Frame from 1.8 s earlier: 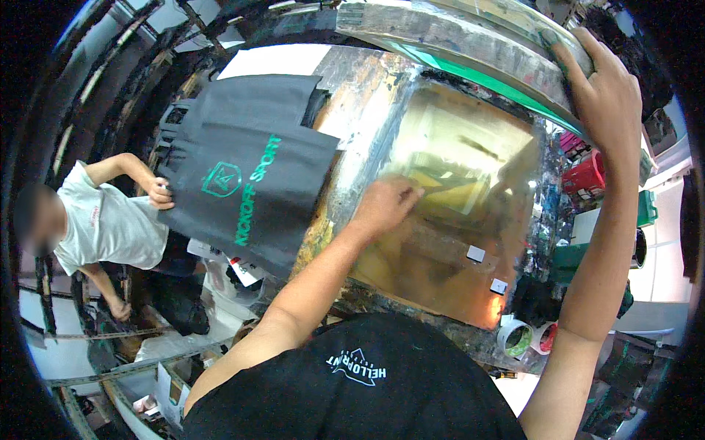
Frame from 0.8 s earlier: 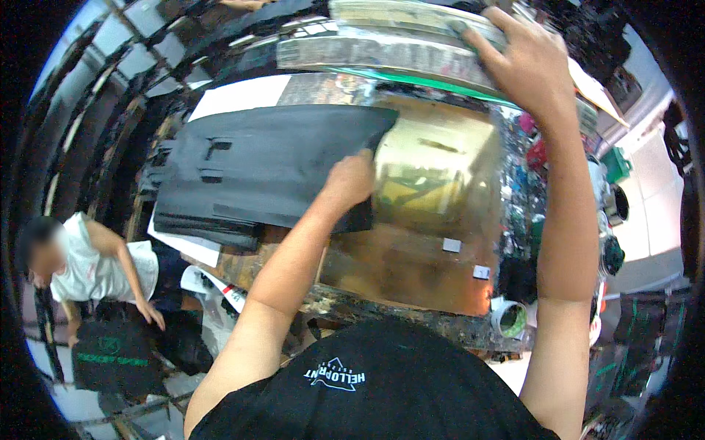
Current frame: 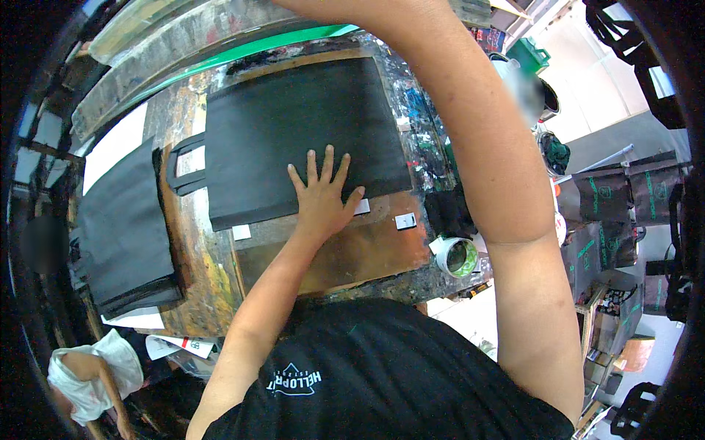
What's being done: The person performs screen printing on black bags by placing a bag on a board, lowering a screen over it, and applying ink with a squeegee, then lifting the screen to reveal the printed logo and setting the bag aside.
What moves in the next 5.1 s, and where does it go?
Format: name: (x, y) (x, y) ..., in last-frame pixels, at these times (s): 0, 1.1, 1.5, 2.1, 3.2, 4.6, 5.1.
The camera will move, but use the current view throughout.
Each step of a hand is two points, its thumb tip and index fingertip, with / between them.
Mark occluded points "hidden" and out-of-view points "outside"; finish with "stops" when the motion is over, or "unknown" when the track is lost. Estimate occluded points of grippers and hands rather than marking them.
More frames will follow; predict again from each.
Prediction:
wooden printing screen with green ink: (220, 49) (295, 140) (299, 134) stops
wooden squeegee: (160, 20) (293, 146) (295, 195) (304, 194) (283, 46) (301, 170) (308, 211)
black tote bag: (303, 141) (189, 157) stops
left hand: (363, 189)/(349, 154) (258, 237)/(213, 215) (263, 246)/(216, 221) (262, 251)/(214, 228) (255, 238)/(202, 197) (291, 179)/(258, 177) (296, 223)/(266, 223)
right hand: outside (351, 158)/(337, 120) (355, 201)/(337, 168) (364, 191)/(342, 164) (320, 50)/(307, 24) (348, 164)/(335, 153) (356, 205)/(342, 193)

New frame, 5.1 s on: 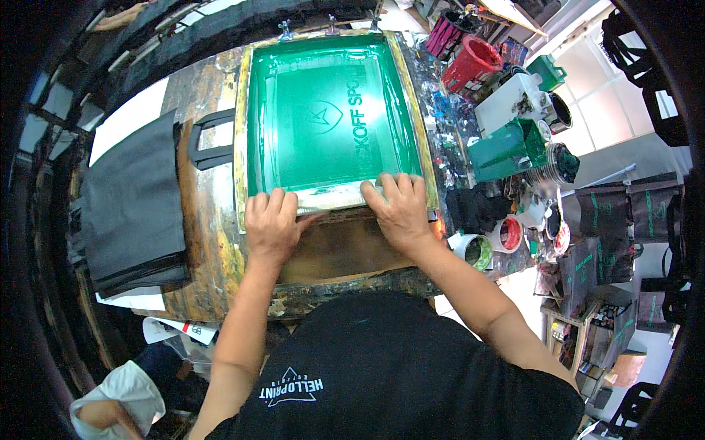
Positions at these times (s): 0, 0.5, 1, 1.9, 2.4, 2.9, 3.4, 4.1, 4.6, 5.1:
wooden printing screen with green ink: (333, 123) (331, 128) (332, 112) (279, 30) (265, 31) (256, 30) (259, 24) (297, 13) (288, 14) (284, 14)
wooden squeegee: (333, 199) (335, 206) (323, 174) outside outside outside outside outside outside outside
black tote bag: (213, 140) (213, 140) (213, 140) (330, 125) (346, 124) (204, 185) (206, 224) hidden hidden hidden
left hand: (319, 210)/(289, 208) (271, 240)/(232, 208) (250, 212)/(197, 190) (256, 200)/(217, 170) (214, 160)/(203, 135) (101, 235)/(91, 220) (157, 221)/(142, 210) (210, 178)/(195, 173) (186, 199)/(170, 206) (202, 164)/(195, 167)
right hand: (379, 196)/(366, 183) (374, 217)/(362, 195) (379, 182)/(369, 137) outside outside outside outside outside outside outside

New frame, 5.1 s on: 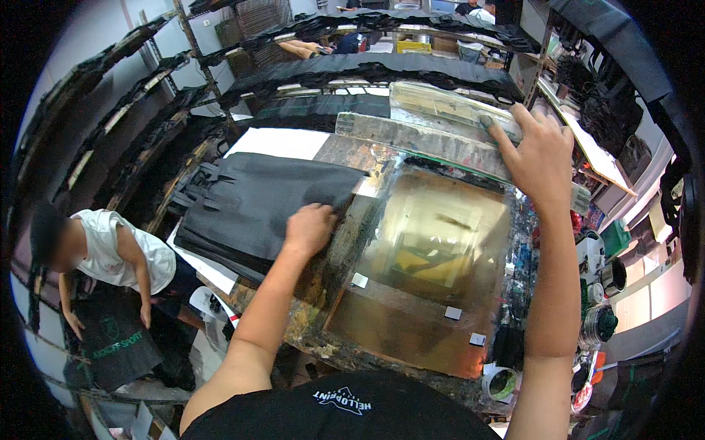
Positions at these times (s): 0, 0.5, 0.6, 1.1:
wooden printing screen with green ink: (441, 145) (442, 148) (444, 149) (461, 154)
black tote bag: (275, 206) (418, 229) (422, 228) (460, 238)
left hand: (336, 219)/(328, 218) (471, 284)/(463, 274) (461, 298)/(461, 279) (432, 336)/(437, 292)
right hand: (495, 127)/(517, 115) (490, 126)/(515, 119) (491, 124)/(518, 118) (483, 104)/(510, 116)

